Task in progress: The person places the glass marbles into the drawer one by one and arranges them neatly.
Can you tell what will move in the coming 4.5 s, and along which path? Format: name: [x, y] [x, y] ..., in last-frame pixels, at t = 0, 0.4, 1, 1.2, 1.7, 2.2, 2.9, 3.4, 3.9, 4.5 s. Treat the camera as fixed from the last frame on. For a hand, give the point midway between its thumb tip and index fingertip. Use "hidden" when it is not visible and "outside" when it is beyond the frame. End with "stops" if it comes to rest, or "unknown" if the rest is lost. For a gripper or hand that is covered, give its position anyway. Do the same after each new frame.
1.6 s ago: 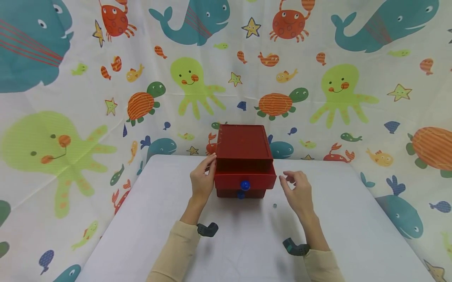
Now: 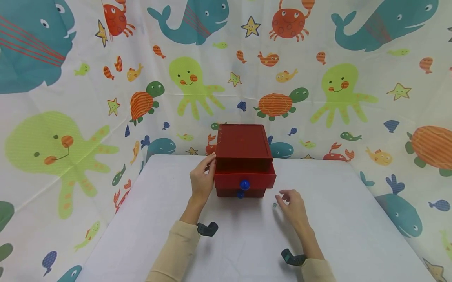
small glass marble: [274, 205] [274, 205] hidden hidden hidden hidden [280, 200] [282, 197] [285, 190] [288, 182]
right hand: [275, 195] [273, 200] [272, 203] [272, 205] [272, 206] [272, 205] [274, 200] [276, 196] [278, 190] [281, 181]

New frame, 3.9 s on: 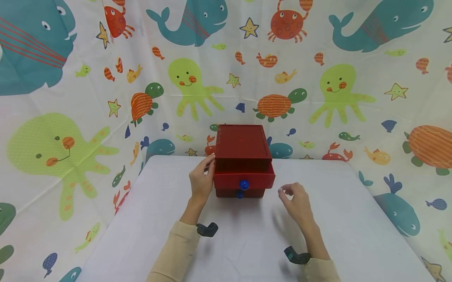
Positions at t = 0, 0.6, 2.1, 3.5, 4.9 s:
left hand: [210, 158] [210, 158] [210, 158] [210, 158] [211, 169]
right hand: [277, 190] [280, 181] [264, 169] [261, 174] [265, 178]

